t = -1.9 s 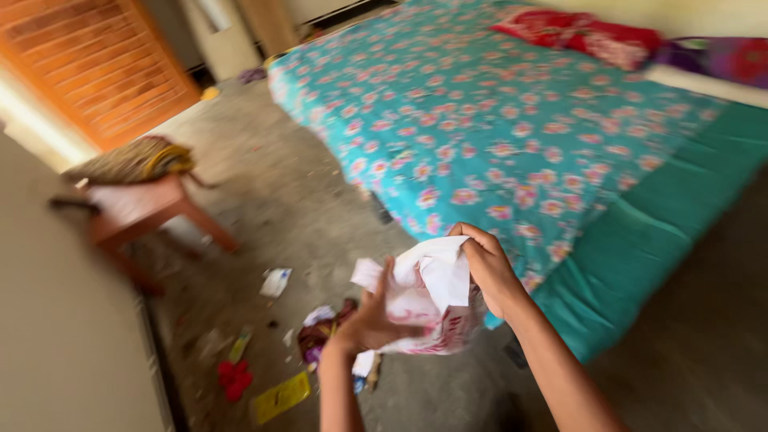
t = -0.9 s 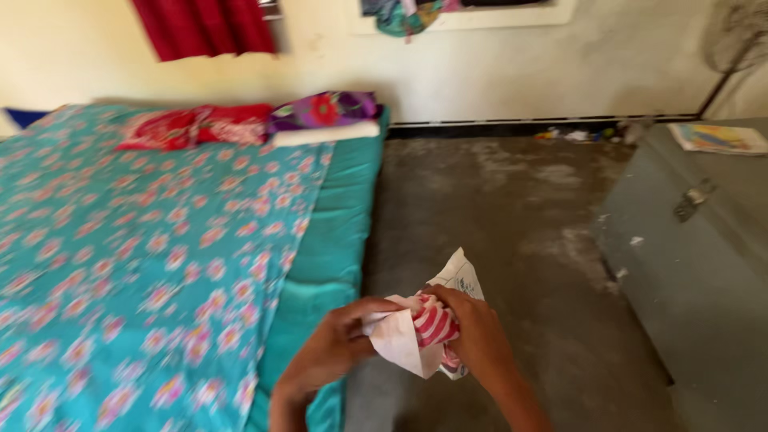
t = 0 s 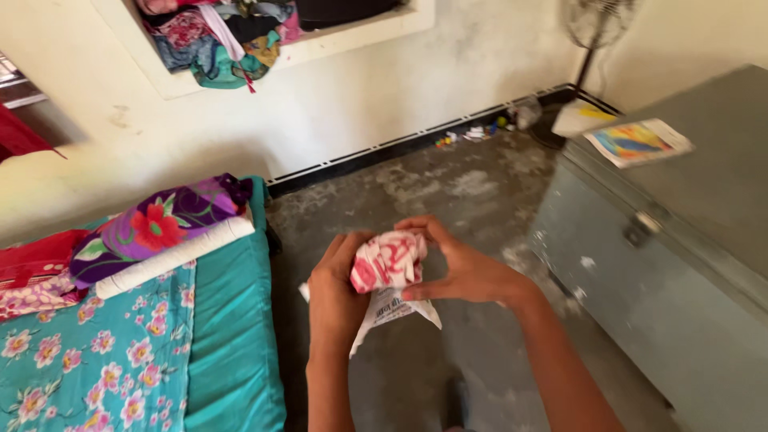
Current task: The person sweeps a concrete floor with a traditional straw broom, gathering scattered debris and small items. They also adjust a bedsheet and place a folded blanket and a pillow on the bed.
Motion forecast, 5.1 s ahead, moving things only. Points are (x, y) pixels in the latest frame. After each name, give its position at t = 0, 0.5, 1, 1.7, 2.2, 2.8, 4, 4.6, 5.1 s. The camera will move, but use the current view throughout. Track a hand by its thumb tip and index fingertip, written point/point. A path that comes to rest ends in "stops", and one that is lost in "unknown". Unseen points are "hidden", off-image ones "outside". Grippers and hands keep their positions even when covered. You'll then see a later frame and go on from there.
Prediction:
white bag with red print: (386, 270) (390, 60) outside outside outside outside outside stops
left hand: (371, 269)/(375, 237) (381, 80)/(374, 62) (379, 17)/outside outside outside outside outside stops
right hand: (408, 298)/(402, 231) (398, 141)/(394, 123) (395, 52)/(392, 42) outside outside outside outside outside outside

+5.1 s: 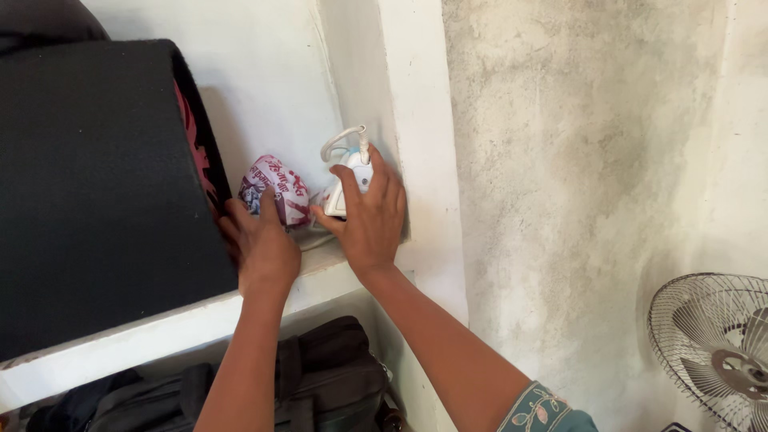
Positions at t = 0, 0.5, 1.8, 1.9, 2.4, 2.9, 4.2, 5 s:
white bag with red print: (276, 190) (286, 202) (297, 197) (296, 202) hidden hidden hidden hidden
white and blue clothes iron: (348, 182) (339, 182) (361, 204) (361, 204) hidden hidden hidden hidden
left hand: (281, 246)/(267, 191) (319, 231)/(280, 201) (295, 271)/(287, 225) (284, 323)/(268, 270) unknown
right hand: (316, 209)/(337, 171) (308, 219)/(321, 172) (284, 274)/(266, 240) (276, 270)/(270, 232) outside unknown

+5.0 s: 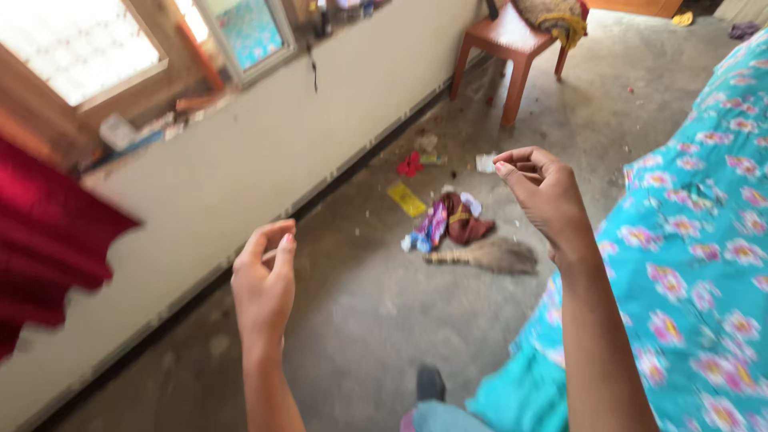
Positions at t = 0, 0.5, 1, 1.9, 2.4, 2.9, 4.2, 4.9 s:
straw hand broom: (486, 256) (486, 256) (486, 256) (486, 256) (493, 242) (485, 186) (471, 178) (475, 174)
left hand: (286, 233)/(288, 222) (349, 64)/(351, 62) (436, 30)/(439, 30) (458, 173)/(460, 171) (454, 253)/(457, 240) (464, 187)/(468, 178) (452, 187)/(446, 179) (463, 184)/(457, 177)
right hand: (499, 170)/(498, 168) (480, 52)/(480, 55) (527, 72)/(528, 75) (492, 189)/(493, 191) (485, 236)/(486, 235) (496, 182)/(497, 181) (463, 203)/(473, 199) (467, 215)/(471, 211)

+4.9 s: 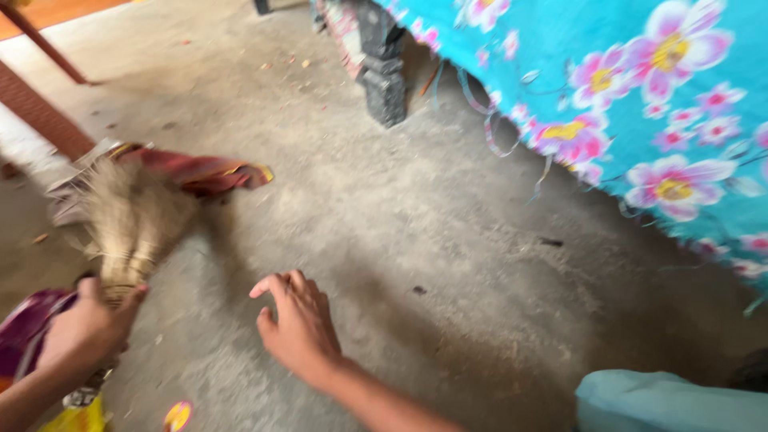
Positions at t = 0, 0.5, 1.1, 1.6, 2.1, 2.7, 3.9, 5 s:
straw hand broom: (130, 234) (541, 276) (310, 156) (522, 216) (536, 202) stops
turquoise floral bedsheet: (624, 102) (624, 102) (624, 102) (624, 102) (624, 102) outside outside outside
left hand: (144, 290)/(106, 301) (454, 338)/(456, 300) (341, 200)/(321, 197) (505, 254)/(507, 203) (509, 160)/(498, 164) outside outside outside
right hand: (265, 311)/(257, 291) (479, 235)/(480, 217) (448, 250)/(452, 249) (508, 214)/(566, 232) (567, 204)/(587, 210) outside outside outside

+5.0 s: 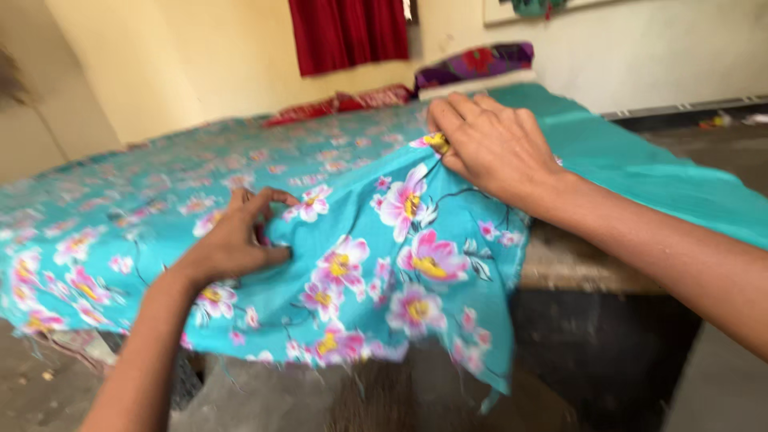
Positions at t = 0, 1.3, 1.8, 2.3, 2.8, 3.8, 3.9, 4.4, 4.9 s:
straw hand broom: (378, 396) (378, 396) (378, 396) (378, 396) (378, 396) (378, 396) (378, 396) (373, 411) (367, 427)
turquoise floral bedsheet: (300, 222) (306, 179) (335, 174) (321, 179) (274, 175) (234, 176) (233, 177) (262, 180) (275, 198)
left hand: (289, 252)/(295, 201) (235, 240)/(245, 218) (221, 241)/(226, 221) (158, 260)/(121, 259) (44, 309)/(40, 308) (102, 212)/(94, 223) (92, 195)/(97, 203) (19, 225)/(4, 239) (143, 303)/(101, 304)
right hand: (449, 155)/(447, 126) (547, 229)/(506, 212) (560, 266)/(504, 220) (284, 279)/(266, 206) (143, 229)/(136, 208) (140, 238)/(138, 221) (139, 239)/(135, 220) (170, 269)/(131, 263) (156, 301)/(150, 278)

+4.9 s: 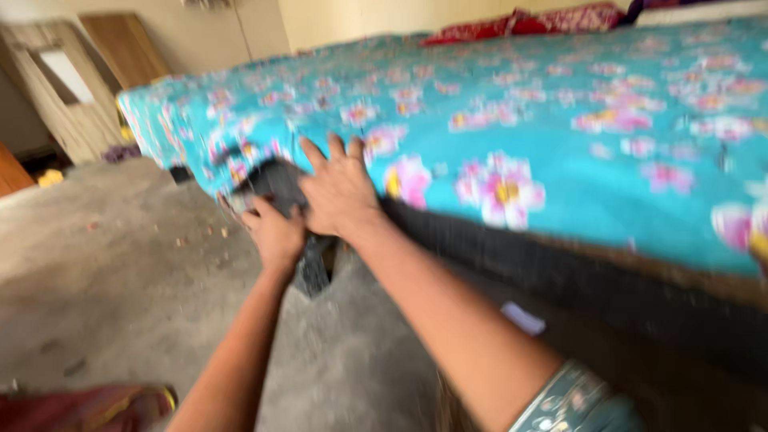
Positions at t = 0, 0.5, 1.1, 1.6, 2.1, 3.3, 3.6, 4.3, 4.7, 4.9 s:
straw hand broom: (471, 394) (464, 409) (662, 359) (433, 343) (550, 303) (369, 346) (423, 298) (357, 417) outside outside
turquoise floral bedsheet: (456, 126) (221, 216) stops
small white paper square: (522, 318) (522, 318) (522, 318) (397, 345) (321, 387) stops
left hand: (303, 208)/(272, 198) outside outside/(611, 409) (396, 387)/(399, 383) (355, 404)/(350, 403) (352, 376)/(357, 392) (357, 402)/(368, 416) outside outside outside
right hand: (322, 213)/(319, 188) (446, 419)/(436, 403) (666, 430)/(681, 426) (471, 416)/(462, 401) (559, 355)/(575, 348) (438, 366)/(424, 355) (481, 352)/(467, 347) outside/(368, 424) outside/(360, 416) (360, 420)/(356, 403)

